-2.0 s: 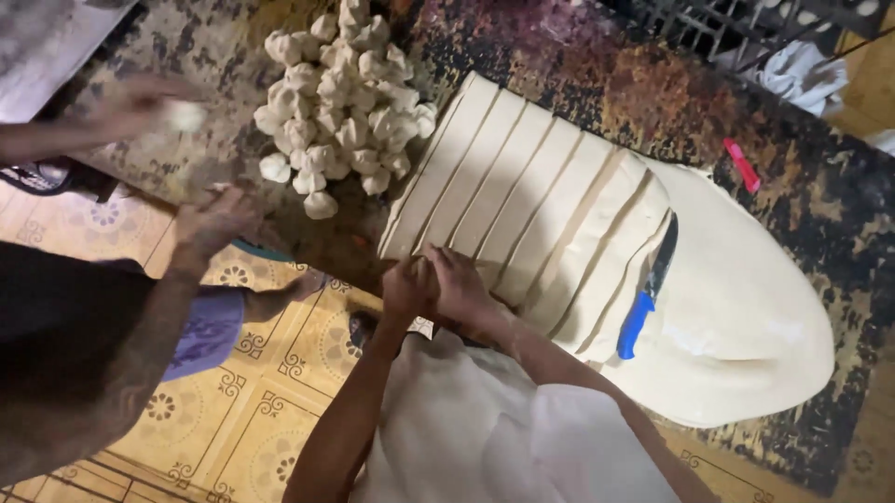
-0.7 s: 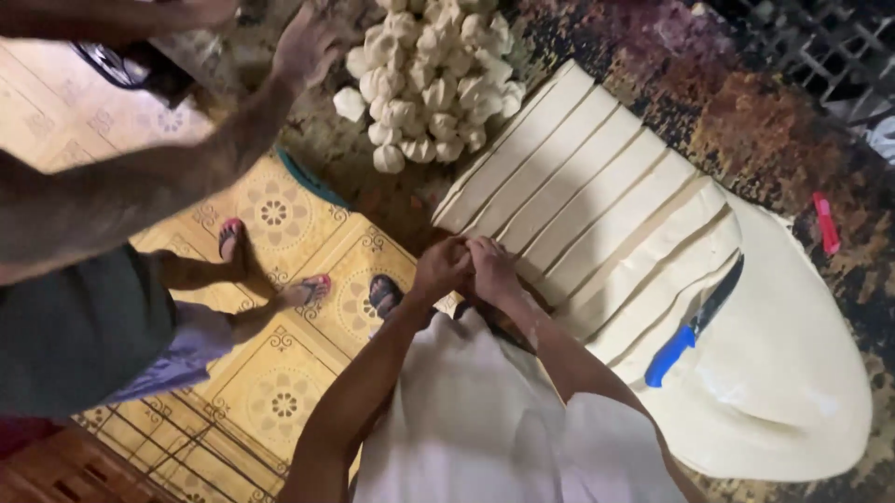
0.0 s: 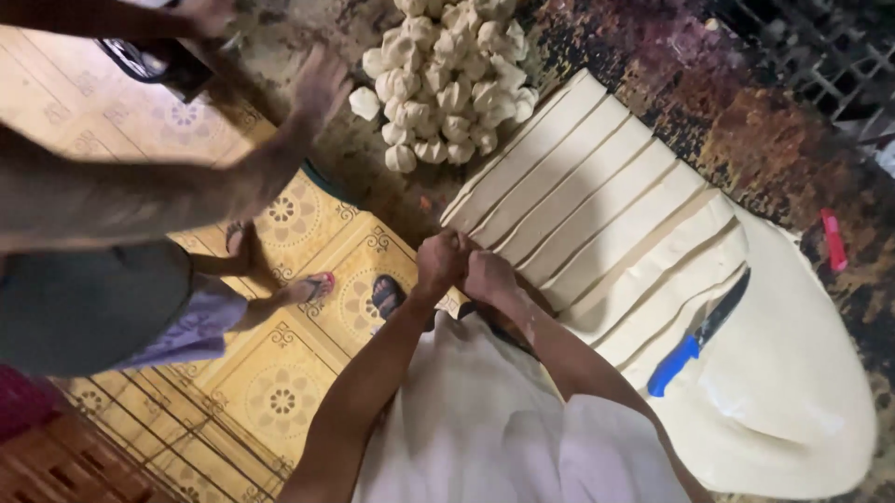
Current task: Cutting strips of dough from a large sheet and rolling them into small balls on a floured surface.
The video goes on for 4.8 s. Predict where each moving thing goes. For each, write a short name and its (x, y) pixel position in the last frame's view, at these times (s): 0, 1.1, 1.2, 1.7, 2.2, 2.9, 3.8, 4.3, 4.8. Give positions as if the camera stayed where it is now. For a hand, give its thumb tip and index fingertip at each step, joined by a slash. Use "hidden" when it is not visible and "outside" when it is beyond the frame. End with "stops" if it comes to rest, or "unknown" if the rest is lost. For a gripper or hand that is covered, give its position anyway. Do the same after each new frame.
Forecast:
short dough strip: (464, 263) (465, 262) (460, 260) (422, 267) (481, 266) (410, 275) hidden hidden hidden
long dough strip: (653, 275) (653, 275) (653, 275) (653, 275) (653, 275) (653, 275) (691, 268) (645, 255) (535, 265)
left hand: (461, 235)/(457, 247) (466, 241)/(467, 245) (461, 238)/(458, 245) (438, 186)/(419, 154) (470, 266)/(471, 257) (465, 147)/(432, 116) (711, 232)/(712, 216) (622, 254)/(617, 221) (458, 258)/(457, 225)
right hand: (473, 276)/(473, 276) (461, 280)/(457, 235) (458, 273)/(449, 235) (406, 285)/(426, 273) (480, 289)/(487, 249) (390, 288)/(419, 277) (633, 325)/(666, 313) (599, 315)/(658, 310) (541, 313)/(571, 314)

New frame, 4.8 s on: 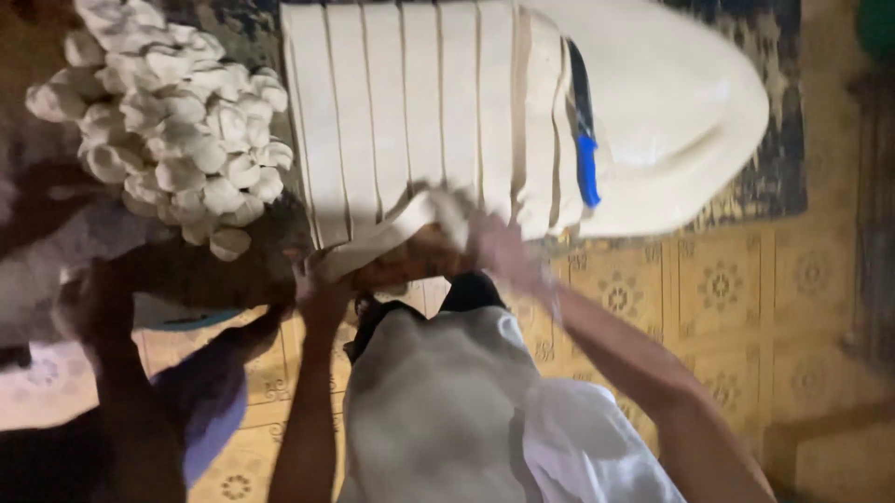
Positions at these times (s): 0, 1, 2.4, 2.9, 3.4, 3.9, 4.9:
long dough strip: (413, 217) (471, 178) (475, 175) (476, 173) (485, 175) (474, 172) (489, 170)
left hand: (353, 273)/(323, 252) (361, 236)/(363, 247) (364, 222)/(367, 234) (312, 175)/(255, 165) (384, 210)/(384, 213) (319, 172)/(300, 180) (384, 204)/(369, 198)
right hand: (453, 248)/(475, 225) (388, 256)/(347, 227) (405, 241)/(387, 235) (369, 255)/(368, 228) (417, 230)/(399, 219) (377, 270)/(384, 256) (405, 238)/(412, 229)

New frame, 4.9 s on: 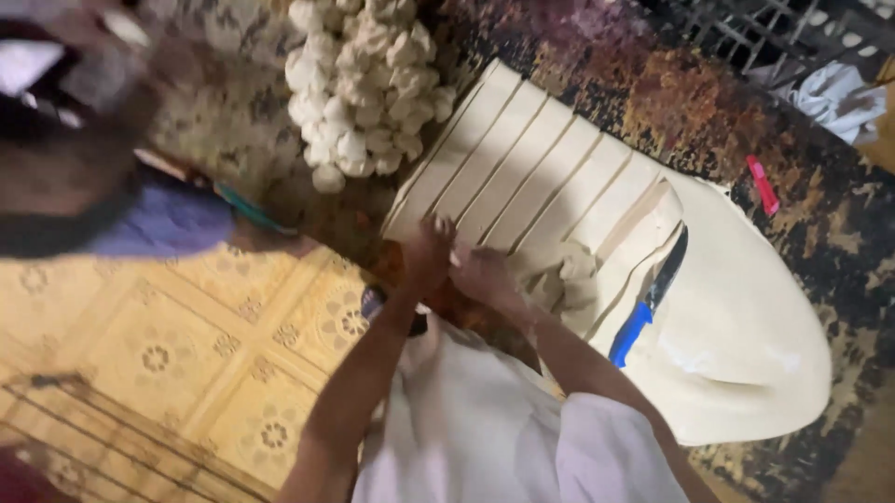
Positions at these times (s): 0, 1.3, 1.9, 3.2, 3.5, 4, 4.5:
long dough strip: (548, 274) (541, 276) (533, 284) (497, 264) (476, 267) (458, 257) (436, 260)
left hand: (451, 239)/(444, 226) (441, 214)/(431, 210) (459, 269)/(463, 258) (440, 261)/(449, 253) (462, 262)/(457, 250) (439, 220)/(431, 232) (445, 259)/(446, 241)
right hand: (448, 273)/(458, 271) (440, 274)/(446, 264) (472, 282)/(472, 269) (474, 276)/(459, 247) (480, 293)/(471, 245) (446, 275)/(452, 280) (451, 269)/(435, 255)

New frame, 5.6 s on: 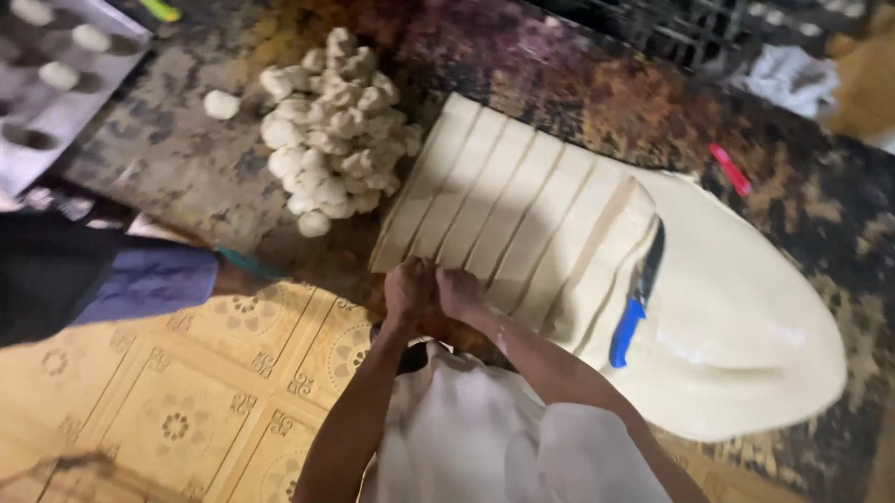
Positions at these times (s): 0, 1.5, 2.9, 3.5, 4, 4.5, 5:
blue-handled knife: (639, 298) (639, 298) (639, 298) (636, 289) (665, 328) (686, 309) (686, 309)
long dough strip: (435, 282) (396, 284) (294, 339) hidden hidden hidden hidden
long dough strip: (610, 263) (610, 263) (610, 263) (610, 263) (626, 253) (522, 285) (455, 295)
left hand: (426, 258)/(422, 271) (381, 191)/(332, 157) (350, 228)/(308, 190) (552, 311)/(546, 310) (679, 201)/(681, 169) (471, 265)/(462, 252) (395, 316)/(385, 287)
right hand: (448, 288)/(444, 291) (399, 310)/(409, 296) (303, 308)/(320, 310) (623, 317)/(651, 306) (686, 334)/(707, 321) (572, 323)/(615, 293) (490, 367)/(497, 338)

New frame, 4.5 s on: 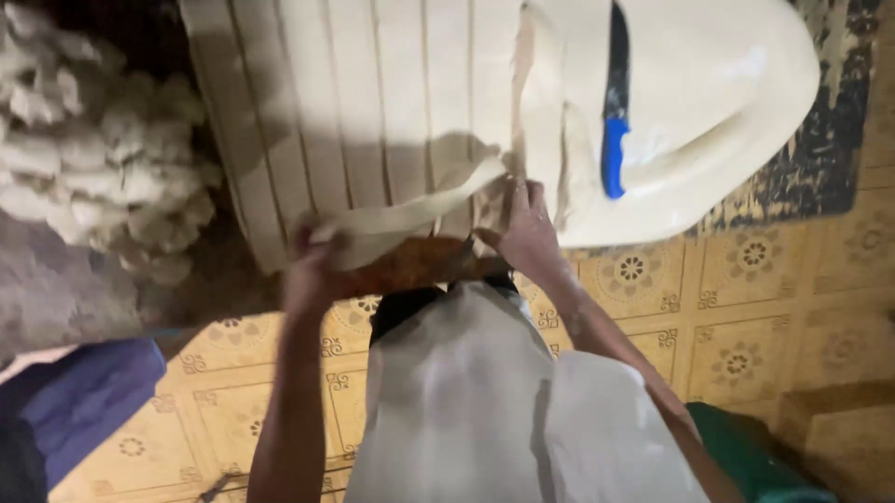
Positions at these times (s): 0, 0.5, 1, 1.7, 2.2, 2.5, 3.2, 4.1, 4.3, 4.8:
long dough strip: (417, 210) (350, 269) (403, 227) (388, 258) (376, 278) (405, 229) (399, 233) (408, 221) (394, 245) (422, 216)
small dough ball: hidden hidden hidden (290, 326) (245, 314) (202, 282) stops
small dough ball: hidden hidden hidden hidden hidden hidden (286, 329) (298, 330) (265, 344) (162, 343)
left hand: (340, 234)/(325, 223) (310, 322)/(281, 299) (305, 323)/(300, 313) (270, 343)/(292, 342) (263, 319)/(255, 324) (356, 309)/(330, 290) (289, 312)/(308, 316) (316, 313)/(319, 314) (260, 312)/(269, 314) (363, 290)/(357, 283)
right hand: (483, 230)/(513, 167) (420, 331)/(409, 301) (362, 328)/(328, 291) (307, 356)/(308, 338) (307, 409)/(312, 391) (354, 336)/(314, 329) (337, 352)/(345, 333) (352, 323)/(349, 316) (329, 368)/(329, 352) (372, 316)/(337, 301)

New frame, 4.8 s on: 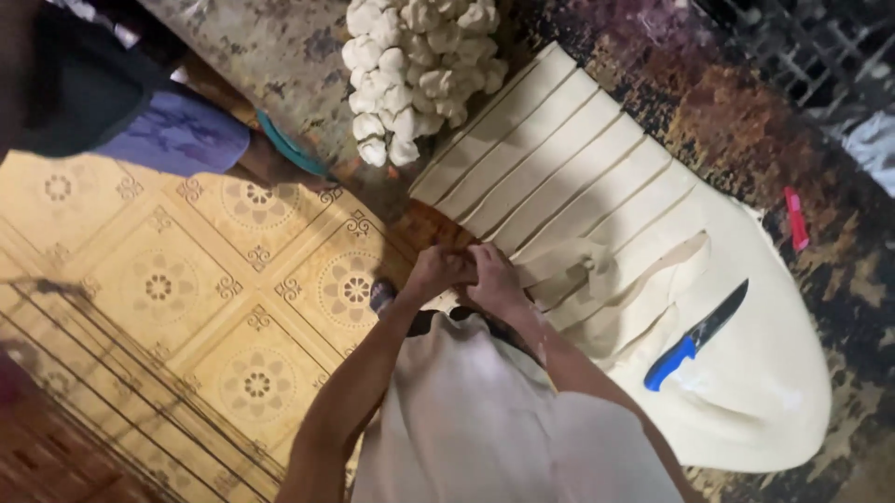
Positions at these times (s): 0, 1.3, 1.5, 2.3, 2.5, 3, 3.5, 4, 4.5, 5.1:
long dough strip: (557, 261) (567, 263) (564, 265) (545, 281) (529, 283) (527, 281) (464, 261) (482, 263) (503, 209) (479, 251)
left hand: (464, 261)/(461, 255) (482, 250)/(485, 241) (488, 239)/(485, 236) (460, 261)/(464, 246) (476, 262)/(476, 246) (464, 216)/(457, 228) (460, 249)/(464, 227) (482, 238)/(473, 243) (475, 198)/(450, 141) (470, 250)/(472, 234)
right hand: (473, 279)/(463, 247) (492, 269)/(487, 244) (498, 269)/(493, 260) (488, 283)/(474, 260) (474, 276)/(474, 246) (467, 265)/(474, 267) (476, 261)/(460, 235) (473, 267)/(473, 257) (479, 226)/(484, 208) (490, 254)/(489, 246)

